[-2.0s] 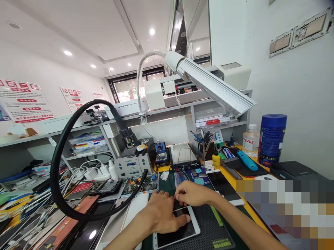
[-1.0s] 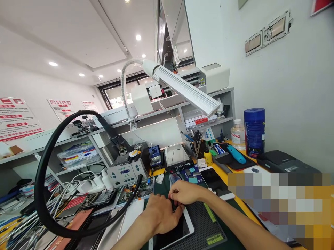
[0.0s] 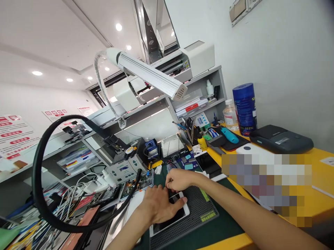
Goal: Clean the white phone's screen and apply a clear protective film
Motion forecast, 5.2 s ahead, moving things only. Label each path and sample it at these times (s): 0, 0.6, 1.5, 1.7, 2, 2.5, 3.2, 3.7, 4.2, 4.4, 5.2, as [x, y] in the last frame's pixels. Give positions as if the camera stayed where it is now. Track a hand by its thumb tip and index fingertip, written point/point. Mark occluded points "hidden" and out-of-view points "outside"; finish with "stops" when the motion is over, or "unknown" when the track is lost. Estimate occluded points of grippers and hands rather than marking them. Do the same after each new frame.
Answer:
white smartphone: [170, 215] [171, 210] [155, 185] [152, 184] [146, 179] [139, 184] [147, 189] [137, 183] [143, 187] [142, 186] [143, 183]
white cleaning wipe: hidden hidden hidden hidden [195, 180] [195, 180] [180, 186] [146, 177] [149, 184] [148, 177] [146, 178]
left hand: [187, 195]/[169, 195] [175, 232]/[165, 206] [136, 183]/[133, 166] [142, 176]/[150, 173] [146, 169]/[153, 168] [138, 173]/[145, 172] [146, 175]/[152, 176] [135, 172]/[148, 174] [142, 175]/[154, 177] [141, 174]/[154, 177] [142, 171]/[150, 174]
right hand: [165, 191]/[168, 190] [165, 191]/[169, 191] [159, 183]/[164, 185] [154, 184]/[158, 186] [160, 156]/[165, 170] [178, 141]/[185, 148] [175, 175]/[181, 181] [141, 171]/[148, 169] [142, 179]/[148, 175] [142, 183]/[149, 182] [147, 174]/[146, 177]

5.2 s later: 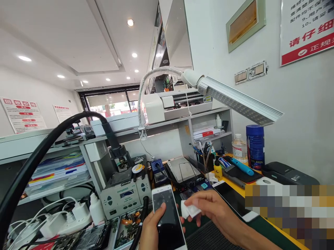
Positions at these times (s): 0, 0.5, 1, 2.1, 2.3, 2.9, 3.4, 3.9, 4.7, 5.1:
white smartphone: [169, 219] [168, 221] [169, 225] [167, 223] [172, 227] [179, 235] [163, 221] [158, 221] [155, 221] [153, 221]
white cleaning wipe: [189, 210] [186, 240] [188, 225] [180, 247] [181, 235] [186, 202] [175, 248] [175, 235] outside [172, 236]
left hand: [168, 200]/[175, 206] [167, 202]/[172, 208] [168, 202]/[170, 206] [166, 202]/[169, 205] [170, 205]/[172, 205] [180, 213]/[182, 208] [162, 202]/[164, 200] [150, 203]/[163, 199] [149, 206]/[159, 200] [146, 204]/[159, 196]
right hand: [191, 204]/[184, 209] [184, 242]/[182, 239] [185, 224]/[184, 221] outside/[174, 248] [179, 234]/[175, 234] [184, 208]/[179, 205] outside [173, 241]/[168, 243] outside outside/[164, 247]

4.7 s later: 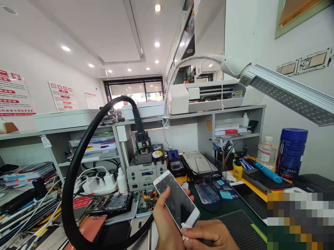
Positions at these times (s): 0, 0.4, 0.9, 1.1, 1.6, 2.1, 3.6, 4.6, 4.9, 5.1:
white smartphone: [176, 200] [176, 199] [180, 200] [184, 202] [196, 215] [202, 218] [205, 227] [198, 218] [197, 213] [197, 213]
white cleaning wipe: [186, 231] [194, 215] [196, 224] [197, 223] [204, 194] [213, 188] [211, 199] [190, 246] [193, 232] [195, 224]
left hand: [171, 187]/[179, 184] [170, 184]/[181, 180] [166, 177]/[193, 186] [172, 177]/[193, 184] [187, 183]/[207, 196] [192, 186]/[219, 214] [203, 202]/[215, 224] [194, 194]/[206, 209] [191, 191]/[204, 203] [187, 187]/[204, 199]
right hand: [186, 240]/[180, 238] [194, 226]/[186, 222] [198, 231]/[194, 235] [199, 230]/[197, 235] [205, 200]/[199, 197] [212, 190]/[206, 185] [212, 199]/[208, 197] outside unknown

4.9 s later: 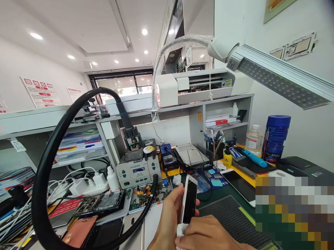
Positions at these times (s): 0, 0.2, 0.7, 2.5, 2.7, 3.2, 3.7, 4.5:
white smartphone: [188, 204] [188, 204] [195, 220] [196, 213] [196, 212] [184, 207] [176, 203] [168, 195]
white cleaning wipe: [183, 224] [185, 216] [196, 185] [200, 184] [200, 186] [203, 190] [198, 216] [188, 227]
left hand: [181, 184]/[195, 194] [178, 180]/[194, 190] [189, 182]/[208, 198] [196, 191]/[210, 206] [193, 187]/[208, 208] [181, 180]/[195, 197] [174, 184]/[177, 187] [160, 178]/[172, 179]

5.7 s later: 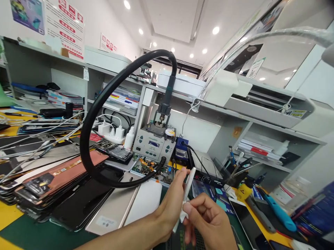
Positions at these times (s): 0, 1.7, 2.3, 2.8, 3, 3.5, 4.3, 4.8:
white smartphone: [185, 198] hidden [191, 216] [206, 219] [208, 225] [204, 207] [208, 211] [194, 214]
white cleaning wipe: [184, 214] [186, 225] [211, 193] [219, 206] [215, 198] [222, 211] [214, 189] [214, 184]
right hand: [185, 203]/[188, 212] [189, 212]/[194, 218] [217, 186]/[218, 196] [218, 193]/[223, 202] [216, 188]/[221, 199] [220, 197]/[225, 204] [215, 183]/[219, 194] [218, 180]/[221, 192]

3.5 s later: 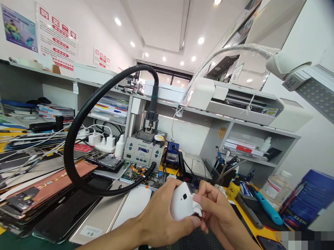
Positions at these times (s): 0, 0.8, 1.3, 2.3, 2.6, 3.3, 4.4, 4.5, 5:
white smartphone: [183, 206] [186, 208] [174, 213] [166, 197] [165, 194] [172, 213] [170, 209] [171, 209] [168, 206]
white cleaning wipe: [197, 207] [195, 188] [195, 183] [174, 218] [174, 217] [188, 188] [189, 186] [190, 185] [180, 204]
left hand: [197, 219]/[187, 195] [203, 233]/[199, 213] [179, 176]/[196, 206] unknown
right hand: [194, 193]/[202, 200] [195, 182]/[200, 192] [197, 179]/[202, 190] [176, 205]/[181, 214] [175, 205]/[180, 213] [190, 182]/[193, 188] [191, 181]/[193, 192] [192, 181]/[195, 192] [179, 197]/[189, 207]

